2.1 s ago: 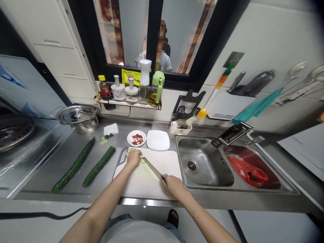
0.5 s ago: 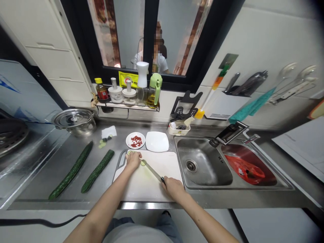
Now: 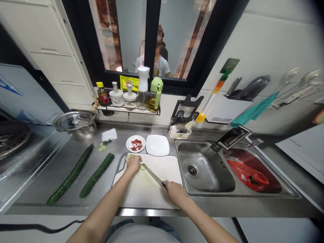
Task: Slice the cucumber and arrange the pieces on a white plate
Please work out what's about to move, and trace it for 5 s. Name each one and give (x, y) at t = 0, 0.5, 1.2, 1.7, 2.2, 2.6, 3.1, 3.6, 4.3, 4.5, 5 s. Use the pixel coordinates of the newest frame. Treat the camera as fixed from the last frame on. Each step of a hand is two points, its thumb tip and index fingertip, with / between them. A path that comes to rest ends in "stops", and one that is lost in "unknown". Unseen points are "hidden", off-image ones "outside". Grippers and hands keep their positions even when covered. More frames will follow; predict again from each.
kitchen knife with black handle: (156, 178) (158, 183) (165, 181) (164, 181) (163, 181) (163, 181) (163, 182) (162, 180) (162, 180) (162, 181) (159, 188)
round cucumber slice: (143, 167) (143, 167) (141, 171) (128, 180) (127, 179) (127, 179) (127, 179) hidden hidden hidden hidden
round cucumber slice: hidden hidden (135, 158) (135, 158) (135, 158) (135, 158) (136, 159) (143, 171) stops
left hand: (139, 163)/(141, 162) (139, 163)/(141, 162) (137, 169)/(138, 168) (123, 179)/(125, 177) (126, 173)/(127, 167) (134, 160)/(133, 154) (133, 159)/(135, 157) (141, 169)/(142, 167) (142, 181)/(141, 176) (142, 181)/(141, 176) (141, 178)/(141, 175)
right hand: (164, 187)/(165, 187) (167, 193)/(168, 192) (171, 193)/(172, 194) (170, 192)/(171, 193) (168, 191)/(170, 193) (168, 192)/(170, 193) (168, 192)/(170, 194) (168, 190)/(169, 193) (168, 190)/(169, 192) (167, 190)/(169, 193) (166, 198)/(168, 200)

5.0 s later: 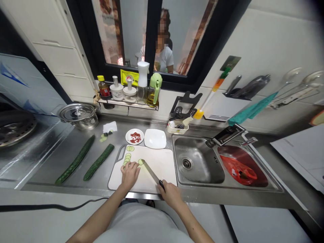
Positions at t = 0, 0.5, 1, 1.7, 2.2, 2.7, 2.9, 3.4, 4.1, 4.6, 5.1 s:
right hand: (160, 185)/(161, 186) (159, 183)/(160, 184) (159, 183)/(160, 184) (157, 183)/(159, 183) (157, 183)/(159, 182) (159, 184)/(161, 183) (159, 184)/(161, 184) (160, 185)/(161, 184) (159, 181)/(161, 181) (161, 177)/(162, 176) (161, 181)/(162, 180)

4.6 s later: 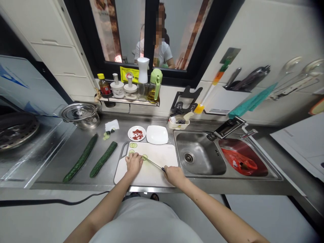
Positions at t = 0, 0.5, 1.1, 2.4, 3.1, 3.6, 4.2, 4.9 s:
round cucumber slice: (145, 157) (145, 157) (145, 157) (129, 166) (129, 167) (129, 167) hidden hidden
round cucumber slice: (135, 145) (135, 145) (135, 145) (135, 145) (135, 145) (141, 150) (144, 155) (143, 155)
left hand: (143, 158)/(142, 158) (143, 158)/(142, 158) (143, 156)/(144, 156) (127, 163)/(128, 161) (133, 145)/(134, 144) (139, 148)/(138, 148) (140, 153)/(141, 153) (140, 152)/(141, 152)
right hand: (165, 171)/(166, 170) (166, 174)/(167, 174) (166, 173)/(166, 175) (163, 173)/(164, 175) (163, 174)/(165, 176) (163, 173)/(164, 175) (161, 176)/(163, 178) (161, 176)/(163, 179)

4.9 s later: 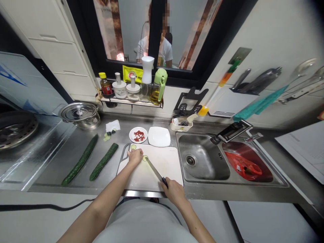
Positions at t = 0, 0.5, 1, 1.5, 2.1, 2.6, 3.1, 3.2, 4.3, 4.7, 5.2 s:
round cucumber slice: (145, 158) (145, 158) (145, 158) (145, 158) (145, 158) (145, 158) (145, 158) (145, 159) (130, 171) stops
left hand: (142, 155)/(142, 154) (142, 155)/(142, 154) (142, 155)/(142, 155) (141, 155)/(142, 155) (142, 155)/(142, 154) (143, 156)/(143, 155) (142, 157)/(144, 155) (142, 158)/(144, 156) (127, 170)/(127, 166) (131, 151)/(130, 147) (133, 148)/(132, 146)

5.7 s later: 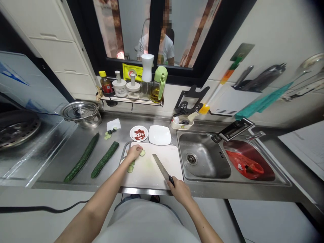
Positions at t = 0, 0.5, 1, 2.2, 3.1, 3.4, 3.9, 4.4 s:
round cucumber slice: (142, 153) (147, 158) stops
left hand: (141, 149)/(142, 149) (149, 155)/(152, 157) (143, 155)/(144, 154) stops

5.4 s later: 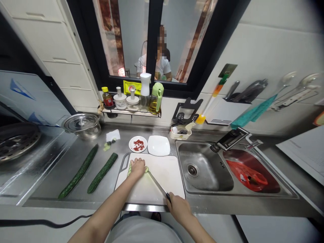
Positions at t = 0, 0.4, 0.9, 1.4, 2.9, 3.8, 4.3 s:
kitchen knife with black handle: (160, 188) (161, 187) (158, 175) (178, 176) (177, 179) (177, 179) hidden
empty white square plate: (159, 145) (159, 145) (159, 145) (159, 145) (159, 145) (158, 156) (158, 163)
round cucumber slice: (146, 169) (146, 169) (146, 169) (131, 182) (130, 185) (129, 185) hidden
left hand: (145, 166)/(145, 166) (145, 167)/(145, 167) (144, 167)/(146, 167) (128, 181)/(129, 181) (127, 180)/(129, 178) (126, 181)/(128, 178) (134, 177)/(135, 174)
right hand: (169, 199)/(169, 199) (169, 198)/(171, 200) (161, 184)/(164, 186) (179, 183)/(179, 187) (168, 151)/(170, 150) unknown

